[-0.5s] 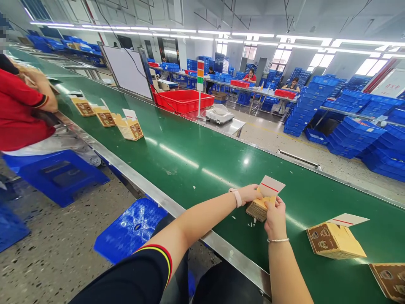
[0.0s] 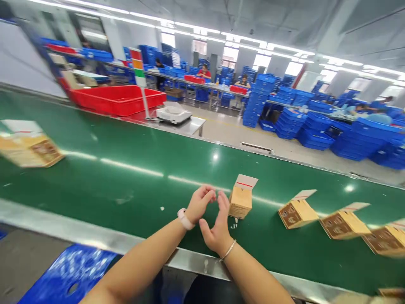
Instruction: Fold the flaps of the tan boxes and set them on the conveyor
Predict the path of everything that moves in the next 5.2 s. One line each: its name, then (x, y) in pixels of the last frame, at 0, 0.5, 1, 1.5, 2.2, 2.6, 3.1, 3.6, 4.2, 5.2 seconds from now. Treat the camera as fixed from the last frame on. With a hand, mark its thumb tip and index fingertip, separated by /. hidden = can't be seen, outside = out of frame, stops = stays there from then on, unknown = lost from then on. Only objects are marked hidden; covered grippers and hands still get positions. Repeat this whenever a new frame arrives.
left hand: (218, 192)/(214, 193) (205, 206)/(197, 219) (203, 208)/(206, 217) unknown
right hand: (206, 219)/(219, 198) (179, 234)/(189, 219) (181, 230)/(190, 224) (198, 227)/(206, 212) (212, 208)/(209, 214) (214, 200)/(210, 220) (215, 194)/(206, 203) (195, 210)/(202, 212) (191, 223)/(198, 213) (189, 224)/(195, 214)

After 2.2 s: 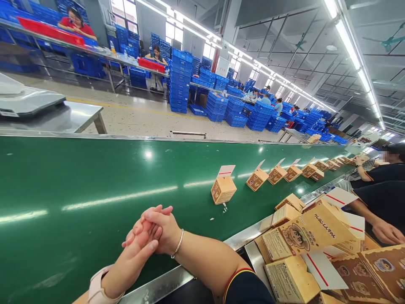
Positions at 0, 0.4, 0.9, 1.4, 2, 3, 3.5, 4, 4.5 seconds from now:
left hand: (153, 233)/(158, 208) (169, 242)/(159, 210) (167, 234)/(160, 205) (159, 226)/(160, 232) (135, 220)/(118, 256) (127, 216)/(107, 245) (125, 219)/(111, 247) (126, 218)/(115, 243) (128, 216)/(118, 241)
right hand: (144, 217)/(142, 226) (146, 206)/(147, 230) (145, 199)/(137, 214) (117, 232)/(130, 229) (119, 249)/(127, 231) (115, 253)/(123, 235) (114, 255)/(124, 237) (119, 257)/(124, 239) (121, 256)/(125, 240)

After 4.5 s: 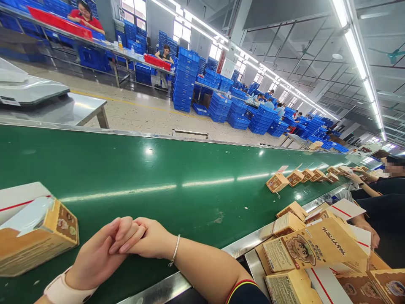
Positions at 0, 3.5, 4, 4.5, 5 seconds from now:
tan printed box: (38, 235) (128, 212) (134, 213) (134, 213) (161, 201)
right hand: (116, 257)/(121, 240) (123, 220)/(128, 196) (128, 214)/(130, 199) (127, 217)/(133, 196) (164, 196)/(161, 193)

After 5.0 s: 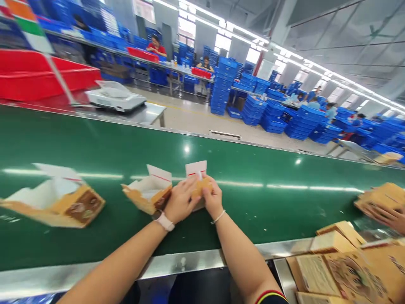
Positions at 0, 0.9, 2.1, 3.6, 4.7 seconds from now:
tan printed box: (199, 190) (216, 195) (332, 226) stops
tan printed box: (60, 203) (60, 203) (60, 203) (60, 203) (216, 211)
left hand: (196, 194)/(201, 181) (231, 190)/(229, 186) (230, 216)/(227, 203) (218, 225)/(214, 216) (218, 195)/(213, 190)
right hand: (201, 186)/(197, 184) (229, 180)/(227, 183) (254, 181)/(257, 181) (236, 207)/(241, 196) (211, 189)/(216, 187)

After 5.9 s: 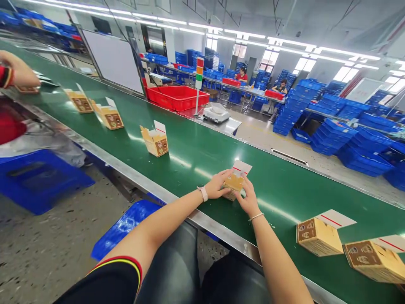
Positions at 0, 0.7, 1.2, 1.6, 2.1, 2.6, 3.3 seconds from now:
tan printed box: (234, 184) (234, 195) (245, 201) (259, 206) (276, 204) stops
tan printed box: (156, 142) (156, 142) (156, 142) (156, 142) (156, 142) (235, 185) (252, 199)
left hand: (231, 190)/(235, 173) (237, 197)/(237, 196) (248, 195)/(244, 190) (254, 192)/(248, 188) (172, 155)/(148, 142) (240, 199)/(233, 177) (253, 195)/(251, 185)
right hand: (235, 190)/(236, 179) (237, 193)/(236, 197) (245, 193)/(253, 191) (260, 195)/(263, 196) (287, 231)/(290, 227) (233, 194)/(240, 180) (254, 192)/(256, 187)

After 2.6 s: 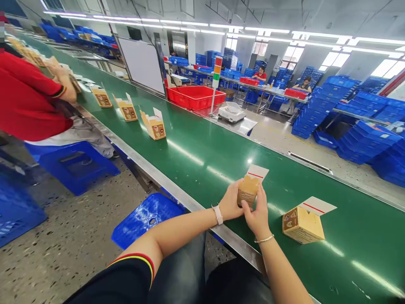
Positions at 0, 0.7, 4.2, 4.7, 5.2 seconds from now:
tan printed box: (248, 192) (266, 210) outside stops
left hand: (251, 206)/(245, 182) (266, 203)/(265, 192) (249, 204)/(241, 197) unknown
right hand: (244, 200)/(253, 186) (267, 200)/(271, 195) (229, 209)/(233, 206) stops

